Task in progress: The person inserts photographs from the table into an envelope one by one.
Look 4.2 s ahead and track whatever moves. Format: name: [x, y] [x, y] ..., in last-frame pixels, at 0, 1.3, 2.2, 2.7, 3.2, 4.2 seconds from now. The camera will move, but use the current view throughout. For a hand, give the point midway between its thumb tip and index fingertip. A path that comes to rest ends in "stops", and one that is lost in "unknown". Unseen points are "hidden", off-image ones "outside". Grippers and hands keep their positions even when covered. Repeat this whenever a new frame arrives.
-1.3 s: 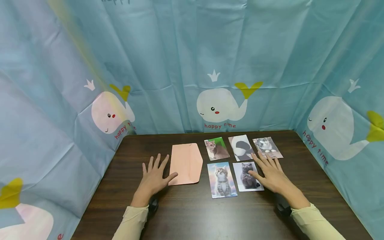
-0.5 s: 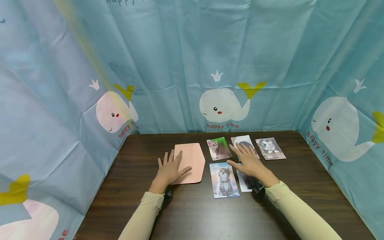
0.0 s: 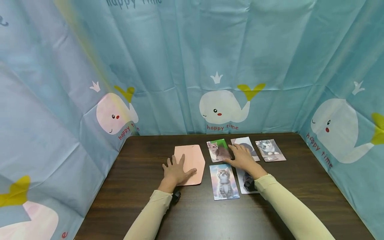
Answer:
kitten photo with green background: [218, 150] [218, 150] [210, 148] [205, 151] [202, 151] [198, 150]
right hand: [223, 153] [222, 156] [216, 153] [211, 155] [206, 155] [196, 157]

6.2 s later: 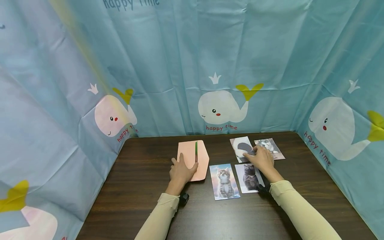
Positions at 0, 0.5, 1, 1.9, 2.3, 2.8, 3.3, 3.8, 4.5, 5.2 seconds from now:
black and white animal photo: [243, 149] [243, 149] [243, 149] [235, 144] [222, 146] [212, 150] [208, 153] [206, 154] [204, 154] [200, 154]
right hand: [246, 153] [248, 155] [248, 154] [242, 147] [229, 149] [220, 154] [215, 157] [212, 158] [208, 157] [202, 158]

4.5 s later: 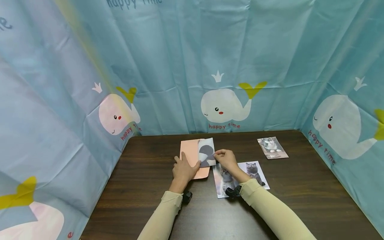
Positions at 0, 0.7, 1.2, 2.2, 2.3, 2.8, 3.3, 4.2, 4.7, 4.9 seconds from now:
right hand: [211, 156] [205, 156] [200, 155] [196, 156] [196, 156] [197, 154] [215, 153] [254, 150] [272, 149] [275, 150]

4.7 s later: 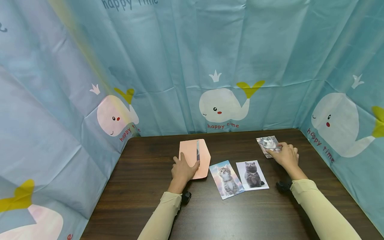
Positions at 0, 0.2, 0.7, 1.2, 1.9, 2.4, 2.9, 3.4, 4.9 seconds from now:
gray and white cat photo: [270, 146] [270, 146] [270, 146] [270, 147] [270, 147] [262, 149] [249, 146] [233, 145] [205, 150]
right hand: [271, 148] [274, 149] [274, 153] [277, 155] [276, 154] [270, 152] [257, 148] [240, 147] [209, 151]

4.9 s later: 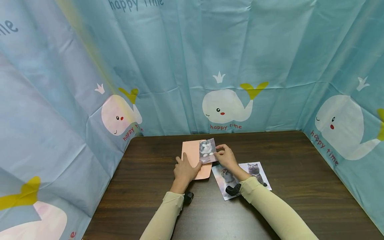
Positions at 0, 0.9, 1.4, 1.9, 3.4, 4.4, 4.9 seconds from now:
right hand: [212, 152] [204, 154] [200, 154] [198, 155] [224, 158] [250, 169] [257, 176]

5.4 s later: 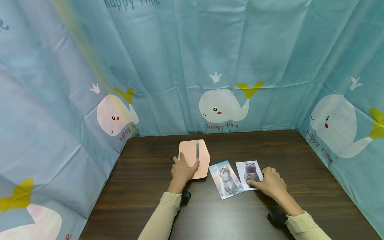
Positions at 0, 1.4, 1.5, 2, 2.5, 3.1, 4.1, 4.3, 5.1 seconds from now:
dark gray cat photo: [250, 175] [251, 173] [251, 172] [243, 157] [227, 151] [213, 150] [204, 150] [203, 150] [200, 152]
right hand: [254, 180] [258, 171] [258, 169] [250, 155] [233, 150] [218, 149] [206, 148] [206, 149] [200, 152]

